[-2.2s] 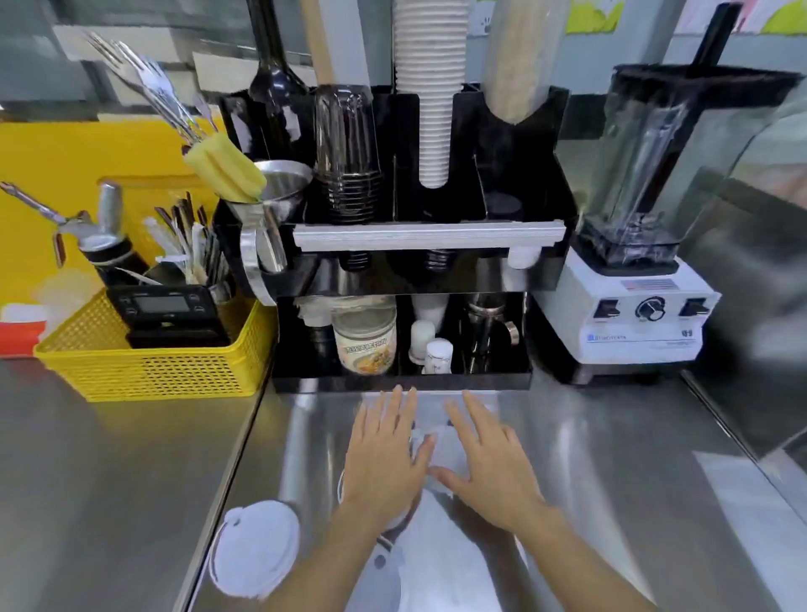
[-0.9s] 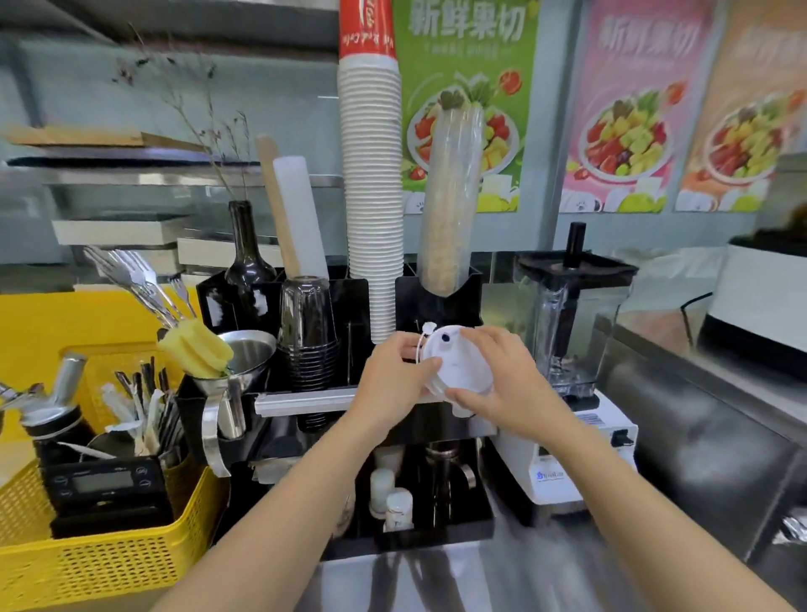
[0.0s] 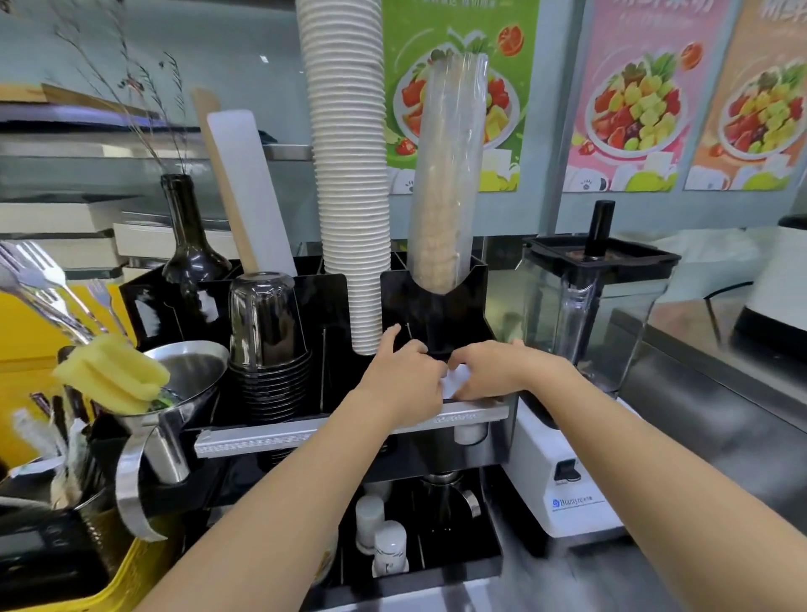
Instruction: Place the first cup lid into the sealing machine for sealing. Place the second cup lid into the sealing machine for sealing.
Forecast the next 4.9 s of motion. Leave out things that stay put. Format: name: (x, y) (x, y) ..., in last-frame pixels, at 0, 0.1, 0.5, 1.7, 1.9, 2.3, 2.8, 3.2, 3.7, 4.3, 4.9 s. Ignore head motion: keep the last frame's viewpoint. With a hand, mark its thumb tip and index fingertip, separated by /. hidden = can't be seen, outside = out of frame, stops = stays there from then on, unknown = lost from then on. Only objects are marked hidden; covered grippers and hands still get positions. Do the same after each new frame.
white plastic cup lid: (454, 380) (453, 383) (453, 393) hidden hidden hidden (447, 421) hidden hidden hidden hidden
white plastic cup lid: hidden hidden hidden outside outside outside (366, 565) (450, 385) (462, 359) (455, 384) (458, 389)
left hand: (432, 375)/(437, 377) (431, 381)/(438, 385) (430, 387)/(435, 394) outside outside outside (341, 551)/(338, 523) (423, 373)/(417, 357) (444, 350)/(441, 330) (438, 369)/(438, 374) (437, 378)/(435, 382)
right hand: (449, 389)/(453, 379) (452, 395)/(446, 378) (469, 391)/(465, 399) outside outside outside outside/(386, 496) (436, 425)/(458, 352) (449, 371)/(453, 333) (456, 398)/(449, 382) (466, 394)/(456, 387)

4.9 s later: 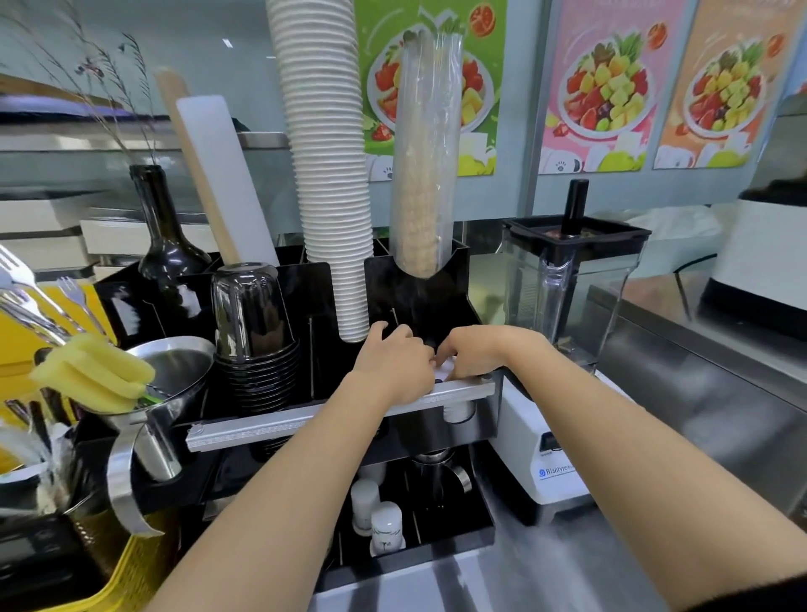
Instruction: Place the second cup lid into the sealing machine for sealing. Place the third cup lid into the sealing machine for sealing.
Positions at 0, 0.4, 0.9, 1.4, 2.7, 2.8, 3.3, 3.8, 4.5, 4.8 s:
white plastic cup lid: outside outside outside outside outside outside (448, 491) (456, 337) (442, 359) (447, 365)
left hand: (425, 360)/(423, 365) (430, 356)/(424, 369) (390, 443)/(375, 383) outside outside outside (426, 487)/(408, 428) (445, 337)/(443, 303) (441, 352)/(425, 365) (440, 356)/(422, 380)
right hand: (453, 374)/(443, 368) (465, 363)/(449, 369) (444, 382)/(448, 327) outside outside outside (430, 542)/(454, 435) (438, 339)/(455, 312) (443, 364)/(444, 356) (455, 370)/(440, 368)

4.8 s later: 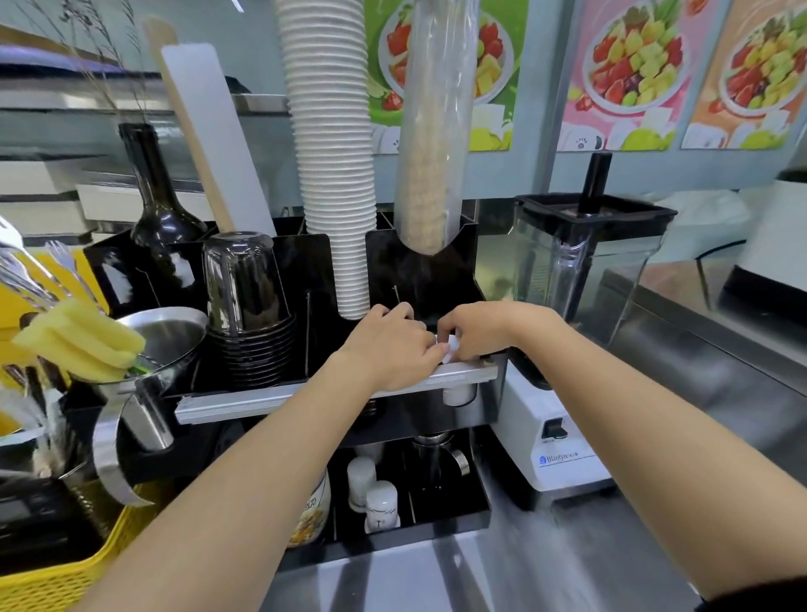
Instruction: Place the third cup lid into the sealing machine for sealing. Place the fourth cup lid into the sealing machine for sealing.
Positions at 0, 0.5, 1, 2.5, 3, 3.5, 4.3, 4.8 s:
white plastic cup lid: outside outside outside (391, 497) (444, 329) (442, 327) (446, 345) (444, 346)
left hand: (442, 337)/(422, 361) (435, 373)/(422, 323) outside (356, 569)/(348, 538) (442, 329)/(425, 310) (435, 331)/(427, 299) (438, 335)/(426, 354) (442, 341)/(419, 367)
right hand: (457, 352)/(441, 350) (424, 340)/(432, 286) outside/(246, 578) outside/(370, 503) (441, 370)/(438, 292) (439, 344)/(429, 291) (464, 363)/(425, 334) (466, 362)/(422, 331)

